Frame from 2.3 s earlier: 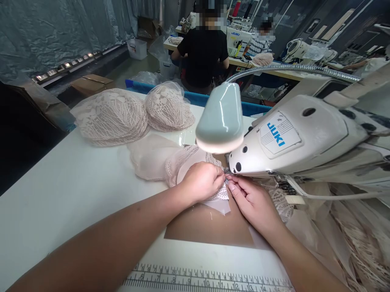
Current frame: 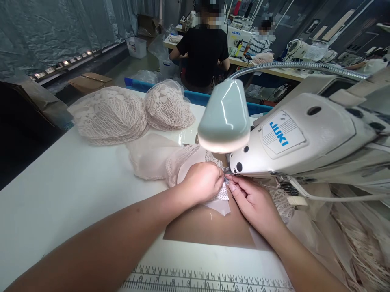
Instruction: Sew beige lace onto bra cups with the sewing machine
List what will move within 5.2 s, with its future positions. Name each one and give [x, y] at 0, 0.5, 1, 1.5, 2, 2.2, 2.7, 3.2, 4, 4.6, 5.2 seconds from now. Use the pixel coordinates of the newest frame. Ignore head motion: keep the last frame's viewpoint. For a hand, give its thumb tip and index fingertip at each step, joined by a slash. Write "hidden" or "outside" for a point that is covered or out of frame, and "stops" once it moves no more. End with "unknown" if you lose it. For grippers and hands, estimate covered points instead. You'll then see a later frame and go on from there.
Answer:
left hand: [222, 177]/[219, 184] [222, 177]/[219, 184] [222, 178]/[218, 186] [221, 177]/[216, 185] [222, 177]/[217, 186] [222, 177]/[217, 186] [222, 177]/[218, 186] [223, 177]/[218, 185] [223, 177]/[220, 184] [223, 177]/[219, 185] [237, 194]/[232, 197]
right hand: [232, 183]/[223, 176] [233, 183]/[224, 177] [232, 182]/[225, 177] [232, 181]/[225, 177] [232, 182]/[225, 177] [232, 182]/[225, 177] [232, 182]/[224, 177] [231, 181]/[224, 176] [230, 177]/[227, 186] [244, 196]/[233, 192] [262, 211]/[246, 202]

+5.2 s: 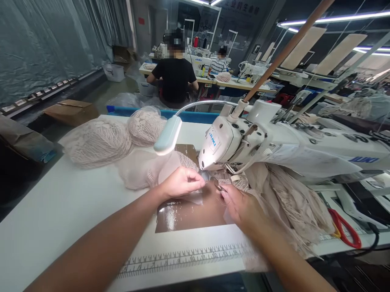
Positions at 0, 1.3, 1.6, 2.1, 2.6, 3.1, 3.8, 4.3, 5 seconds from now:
beige lace bra cup piece: [178, 174] [179, 174] [178, 176] [179, 179] [181, 181] stops
black thread snips: [219, 188] [220, 204] [221, 189] [210, 180] stops
left hand: [205, 184]/[204, 188] [209, 186]/[208, 190] [203, 180]/[202, 183] [196, 175]/[193, 183] [196, 175]/[194, 183] [198, 174]/[198, 181] stops
right hand: [224, 193]/[215, 190] [213, 191]/[211, 187] [217, 189]/[213, 183] [205, 177]/[201, 177] stops

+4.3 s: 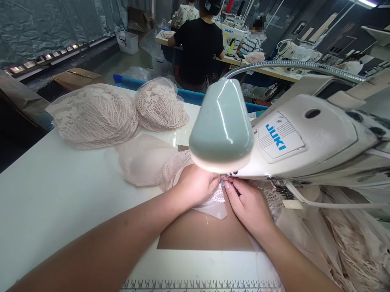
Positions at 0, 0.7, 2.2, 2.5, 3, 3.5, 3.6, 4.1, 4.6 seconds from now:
black thread snips: [234, 187] [234, 187] [234, 187] [234, 188] [233, 186] [232, 190] [232, 191] [231, 195] [247, 208]
left hand: [218, 179]/[217, 185] [218, 179]/[215, 186] [219, 179]/[215, 187] [219, 179]/[215, 187] [219, 179]/[217, 186] [219, 178]/[217, 185] [218, 179]/[218, 185] [217, 179]/[223, 182] [215, 180]/[223, 180]
right hand: [227, 183]/[221, 179] [227, 183]/[221, 179] [227, 183]/[220, 179] [227, 182]/[221, 180] [226, 180]/[222, 181] [225, 178]/[224, 185] [227, 178]/[224, 185] [244, 190]/[238, 194] [287, 196]/[281, 195]

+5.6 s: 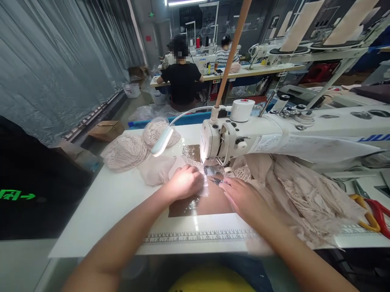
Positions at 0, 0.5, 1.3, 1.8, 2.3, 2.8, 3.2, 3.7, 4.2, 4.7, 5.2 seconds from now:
beige lace bra cup piece: [187, 174] [184, 193] [194, 187] [195, 184] [195, 184] [192, 180] [192, 177] [188, 170] [185, 166] [172, 168] [164, 210]
black thread snips: [218, 182] [229, 184] hidden hidden hidden hidden hidden hidden hidden [223, 180] [216, 197]
left hand: [200, 185]/[201, 181] [203, 212]/[202, 200] [206, 192]/[207, 179] [205, 190]/[207, 178] [205, 192]/[206, 177] [199, 186]/[206, 181] [197, 185]/[206, 180] [195, 178]/[203, 173] [192, 176]/[199, 168] [187, 174]/[191, 172] [175, 226]/[183, 224]
right hand: [233, 191]/[224, 188] [237, 190]/[235, 191] [215, 185]/[208, 182] [215, 184]/[208, 181] [215, 187]/[207, 183] [216, 187]/[208, 186] [216, 188]/[208, 185] [216, 186]/[206, 178] [216, 185]/[206, 178] [238, 190]/[227, 185] [220, 201]/[211, 191]

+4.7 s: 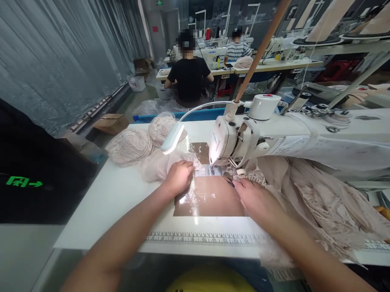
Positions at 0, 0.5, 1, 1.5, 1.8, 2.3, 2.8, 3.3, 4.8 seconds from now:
beige lace bra cup piece: [178, 166] [170, 209] [173, 211] [181, 220] [191, 229] [203, 227] [203, 221] [208, 213] [218, 232]
black thread snips: [230, 180] [222, 199] [208, 204] [229, 200] [213, 198] [219, 197] [222, 210] [227, 191] hidden
left hand: [193, 172]/[197, 171] [180, 227]/[188, 225] [187, 235]/[197, 233] [175, 200]/[176, 179] [192, 207]/[198, 186] [194, 203]/[195, 198] [187, 207]/[188, 219] [175, 193]/[178, 183] unknown
right hand: [247, 193]/[235, 186] [228, 204]/[219, 192] [213, 201]/[208, 196] [223, 200]/[220, 195] [206, 201]/[203, 196] [211, 199]/[211, 201] [216, 208]/[215, 212] [218, 191]/[217, 192] [208, 194]/[214, 199]

